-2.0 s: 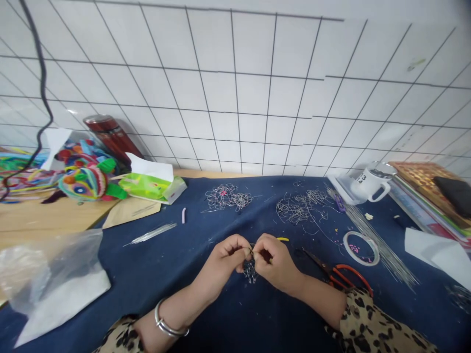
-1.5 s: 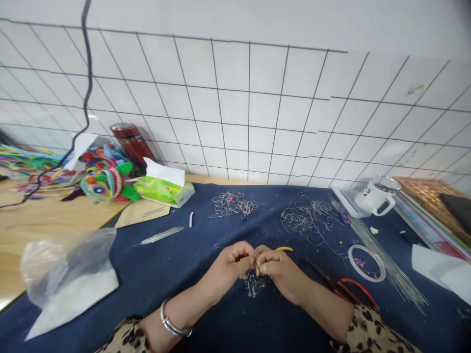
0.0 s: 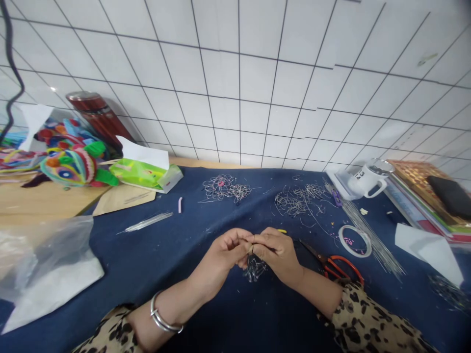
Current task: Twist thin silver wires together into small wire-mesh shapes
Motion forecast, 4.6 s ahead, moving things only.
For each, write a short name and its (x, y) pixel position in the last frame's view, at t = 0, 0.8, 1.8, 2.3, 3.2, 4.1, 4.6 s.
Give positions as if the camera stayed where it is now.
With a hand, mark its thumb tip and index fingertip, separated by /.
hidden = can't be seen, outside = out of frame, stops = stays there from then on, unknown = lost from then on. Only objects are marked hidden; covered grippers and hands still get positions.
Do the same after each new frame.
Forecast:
small silver wire-mesh shape: (253, 268) (253, 270) (249, 263) (250, 261) (247, 253) (244, 246) (246, 262)
left hand: (252, 243)/(253, 241) (252, 242)/(248, 238) (245, 254)/(252, 250) (245, 251)/(256, 250) (245, 251)/(251, 245) (240, 249)/(251, 243) (251, 249)/(257, 250)
right hand: (253, 248)/(247, 240) (253, 247)/(252, 252) (256, 251)/(254, 254) (256, 254)/(258, 253) (255, 245)/(254, 248) (258, 240)/(257, 243) (255, 245)/(254, 249)

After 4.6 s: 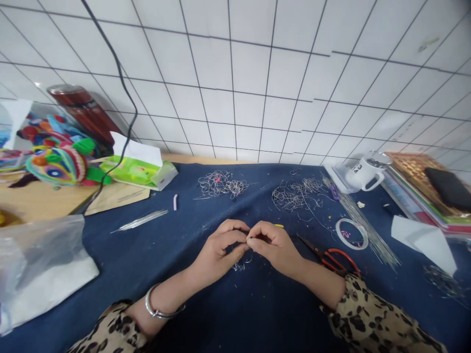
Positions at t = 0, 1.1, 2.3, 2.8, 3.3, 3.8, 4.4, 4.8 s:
small silver wire-mesh shape: (241, 257) (235, 229) (231, 241) (235, 237) (241, 237) (237, 238) (231, 228) (234, 227)
left hand: (246, 244)/(252, 245) (234, 230)/(237, 231) (232, 224)/(226, 231) (229, 220)/(230, 225) (231, 222)/(231, 225) (231, 221)/(229, 227) (224, 217)/(223, 223) (226, 218)/(227, 218)
right hand: (251, 241)/(249, 244) (258, 224)/(258, 228) (295, 245)/(296, 244) (297, 241)/(291, 242) (298, 242)/(291, 242) (285, 247)/(286, 250) (237, 259)/(236, 259) (240, 246)/(238, 252)

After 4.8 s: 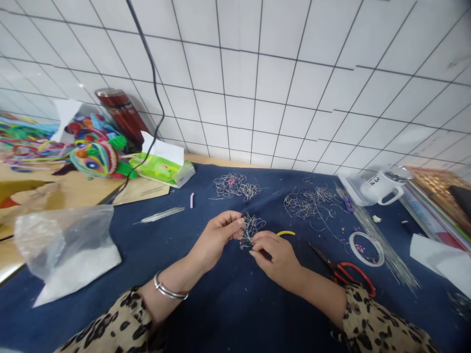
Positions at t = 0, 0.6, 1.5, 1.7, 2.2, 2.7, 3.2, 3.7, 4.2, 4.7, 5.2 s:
small silver wire-mesh shape: (250, 230) (253, 229) (255, 231) (255, 230) (261, 226) stops
left hand: (244, 221)/(244, 221) (249, 227)/(247, 221) (250, 229)/(248, 226) (250, 229)/(249, 224) (255, 241)/(252, 217) (254, 243)/(257, 239) (252, 240)/(255, 236) (253, 238)/(253, 234) (255, 238)/(252, 236) (251, 233)/(247, 233) (251, 230)/(246, 226)
right hand: (256, 250)/(254, 255) (257, 250)/(259, 252) (261, 239)/(265, 243) (263, 234)/(269, 237) (271, 225)/(274, 229) (271, 226)/(274, 229) (272, 226)/(274, 228) (274, 224)/(276, 227) (275, 223)/(277, 227) (277, 220)/(280, 224) (277, 219)/(281, 222)

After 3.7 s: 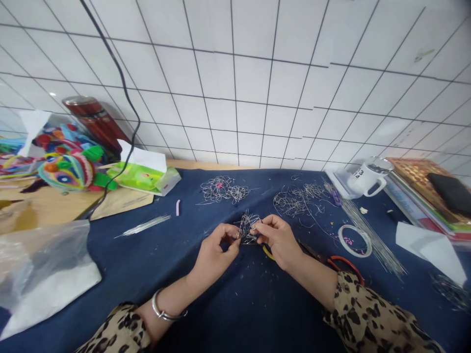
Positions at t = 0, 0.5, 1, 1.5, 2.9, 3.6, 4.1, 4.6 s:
left hand: (239, 241)/(239, 237) (241, 241)/(237, 240) (236, 237)/(232, 236) (235, 234)/(231, 230) (237, 237)/(235, 234) (235, 236)/(236, 234) (233, 233)/(235, 236) (232, 233)/(235, 236)
right hand: (258, 225)/(262, 228) (259, 224)/(263, 227) (262, 221)/(265, 225) (262, 219)/(266, 223) (261, 223)/(265, 226) (257, 228)/(262, 230) (252, 271)/(255, 270) (249, 252)/(255, 247)

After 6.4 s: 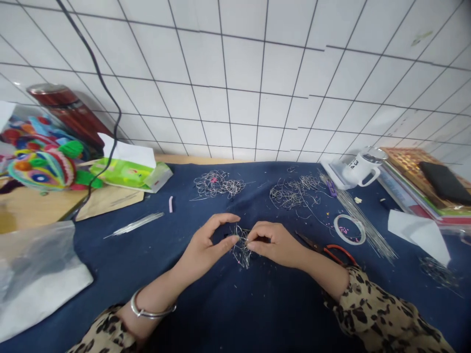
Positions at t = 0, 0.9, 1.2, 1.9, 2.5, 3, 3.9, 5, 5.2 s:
left hand: (236, 235)/(238, 221) (238, 237)/(235, 238) (235, 233)/(231, 233) (238, 236)/(234, 237) (238, 234)/(234, 235) (238, 233)/(235, 233) (240, 242)/(239, 239) (240, 246)/(243, 245) (240, 245)/(243, 242)
right hand: (250, 246)/(249, 248) (253, 241)/(250, 231) (247, 250)/(248, 249) (252, 245)/(253, 245) (249, 248)/(253, 245) (253, 250)/(254, 245) (250, 242)/(250, 246) (259, 243)/(257, 251) (257, 241)/(256, 248)

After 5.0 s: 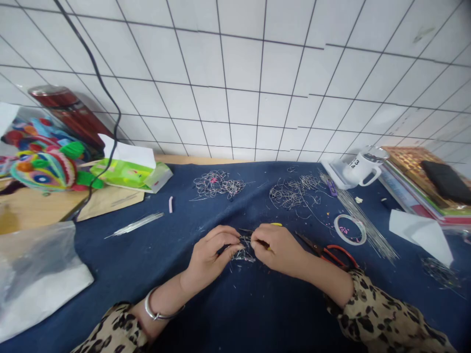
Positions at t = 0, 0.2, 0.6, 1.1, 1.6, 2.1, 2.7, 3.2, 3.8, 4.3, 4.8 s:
small silver wire-mesh shape: (244, 250) (244, 249) (243, 244) (246, 240) (247, 240) (248, 241) (246, 241) (245, 242) stops
left hand: (239, 247)/(242, 245) (239, 245)/(242, 242) (234, 241)/(237, 241) (239, 239)/(242, 232) (240, 239)/(241, 242) (240, 240)/(243, 238) (241, 241)/(245, 236) (243, 243)/(245, 238) (244, 244)/(244, 240) stops
right hand: (258, 243)/(256, 251) (256, 241)/(255, 248) (253, 239)/(252, 245) (253, 237)/(253, 242) (254, 237)/(253, 243) (256, 238)/(254, 244) (254, 237)/(252, 244) (254, 237)/(252, 238) (252, 237)/(253, 236) (250, 243)/(251, 244) (251, 244)/(251, 246)

